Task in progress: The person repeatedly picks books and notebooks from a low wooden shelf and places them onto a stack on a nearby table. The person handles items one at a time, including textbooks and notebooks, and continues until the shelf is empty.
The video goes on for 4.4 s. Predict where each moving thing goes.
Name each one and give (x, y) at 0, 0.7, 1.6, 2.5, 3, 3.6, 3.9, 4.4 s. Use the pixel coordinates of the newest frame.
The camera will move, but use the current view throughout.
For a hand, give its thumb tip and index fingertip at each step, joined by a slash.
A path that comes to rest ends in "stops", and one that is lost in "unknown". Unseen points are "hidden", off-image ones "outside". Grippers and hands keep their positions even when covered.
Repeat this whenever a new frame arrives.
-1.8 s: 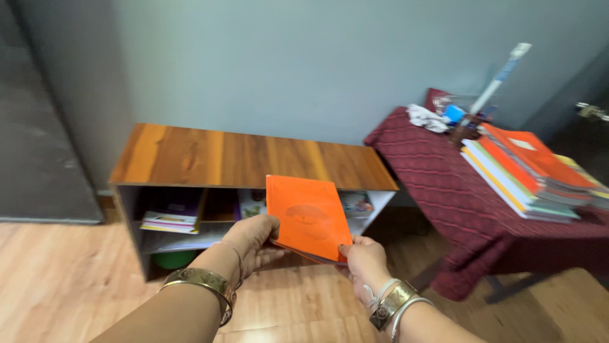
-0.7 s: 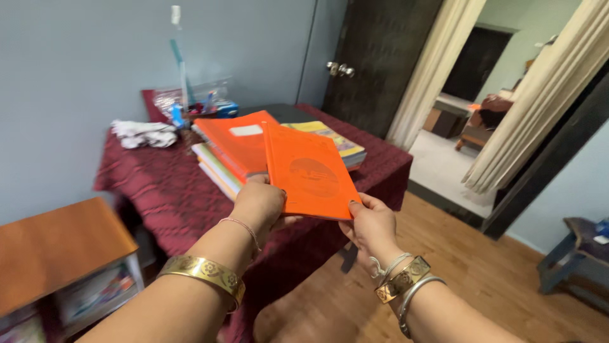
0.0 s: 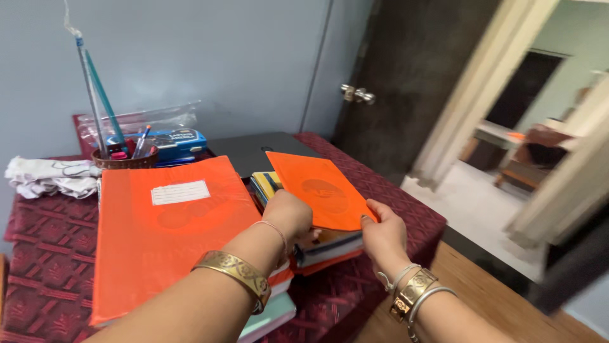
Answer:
small orange notebook: (319, 191) (346, 199) hidden hidden hidden hidden hidden hidden
left hand: (310, 239)/(295, 227) (295, 233)/(289, 224) unknown
right hand: (364, 215)/(369, 201) (329, 221)/(325, 195) outside unknown

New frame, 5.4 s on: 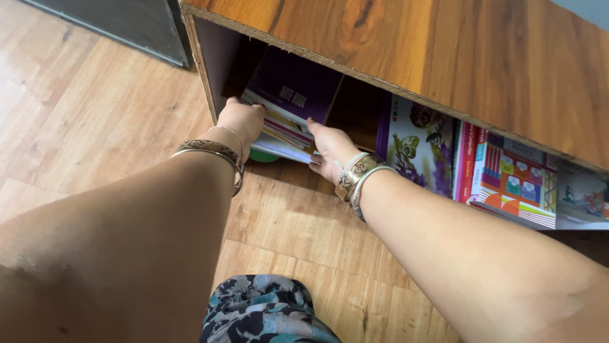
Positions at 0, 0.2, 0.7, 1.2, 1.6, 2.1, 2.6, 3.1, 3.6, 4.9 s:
notebook bundle with purple cover: (290, 95) (297, 94) (305, 109) (326, 138) (357, 169) outside hidden hidden hidden outside
left hand: (267, 116)/(255, 114) (266, 110)/(243, 106) (260, 121)/(262, 134) (287, 138)/(280, 157) (312, 172)/(314, 187) outside unknown
right hand: (308, 118)/(311, 133) (311, 118)/(313, 127) (331, 145)/(326, 146) (365, 176)/(357, 176) (417, 213)/(404, 210) outside unknown

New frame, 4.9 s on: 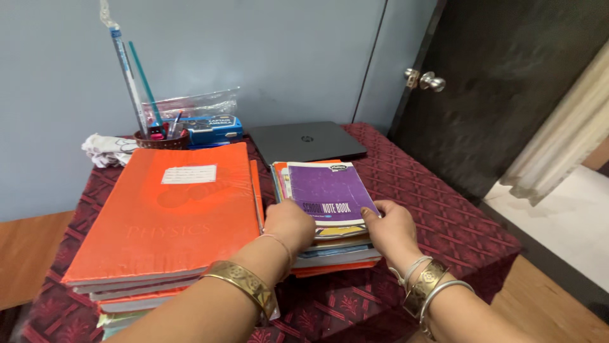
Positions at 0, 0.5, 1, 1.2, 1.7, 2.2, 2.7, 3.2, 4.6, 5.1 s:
notebook bundle with purple cover: (325, 197) (214, 248) stops
left hand: (304, 218)/(295, 216) (214, 212)/(218, 176) outside outside unknown
right hand: (363, 210)/(368, 209) (254, 201)/(259, 177) outside outside outside unknown

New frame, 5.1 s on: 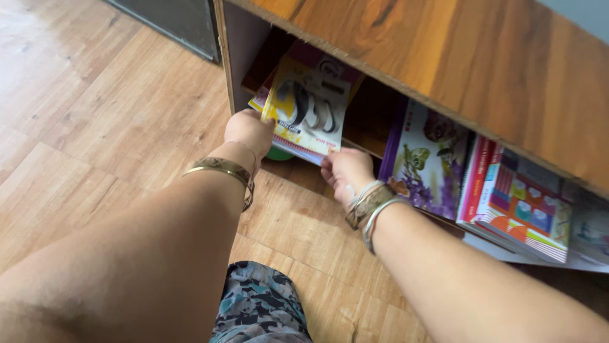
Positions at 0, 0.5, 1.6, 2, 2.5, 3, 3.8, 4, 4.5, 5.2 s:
notebook bundle with yellow and white cover: (309, 103) (321, 134) hidden hidden hidden hidden outside outside outside outside
left hand: (273, 122)/(265, 120) (281, 149)/(285, 152) unknown
right hand: (329, 151)/(327, 148) (360, 183)/(353, 185) unknown

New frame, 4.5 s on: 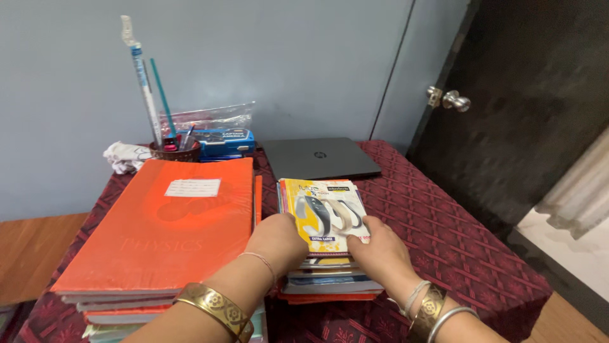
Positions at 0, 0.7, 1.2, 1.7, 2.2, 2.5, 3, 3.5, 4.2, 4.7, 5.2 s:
notebook bundle with yellow and white cover: (325, 215) (323, 213) (323, 215) (324, 216) (322, 213) (316, 212) (308, 204) (308, 204) hidden hidden hidden
left hand: (297, 241)/(293, 233) (301, 265)/(287, 234) (302, 255)/(292, 231) (308, 259)/(296, 228) (299, 254)/(296, 227) (290, 252)/(292, 233) (177, 236)/(186, 201) outside unknown
right hand: (352, 237)/(367, 217) (339, 264)/(350, 220) (344, 266)/(357, 229) (355, 265)/(362, 227) (351, 246)/(359, 218) (336, 246)/(352, 214) (200, 247)/(215, 194) outside unknown

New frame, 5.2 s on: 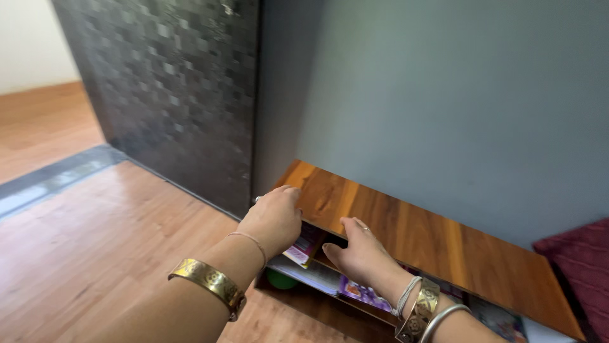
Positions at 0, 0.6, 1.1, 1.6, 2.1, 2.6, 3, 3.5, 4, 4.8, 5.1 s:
notebook bundle with pink striped cover: (303, 245) (303, 245) (303, 245) (312, 253) (311, 254) (309, 269) (307, 277) (311, 250) (367, 247) outside hidden
left hand: (295, 213)/(294, 207) (296, 230)/(294, 226) (293, 258)/(293, 258) (282, 268)/(282, 267) (287, 265)/(285, 259) (292, 267)/(285, 269) (291, 287)/(288, 287) (287, 269)/(282, 269) (348, 257)/(344, 265) outside unknown
right hand: (327, 246)/(348, 220) (332, 257)/(346, 249) (320, 272)/(320, 270) (321, 270)/(325, 267) (322, 267)/(322, 271) (323, 277)/(323, 279) (326, 287)/(326, 290) (326, 267)/(330, 271) (399, 266)/(397, 267) outside unknown

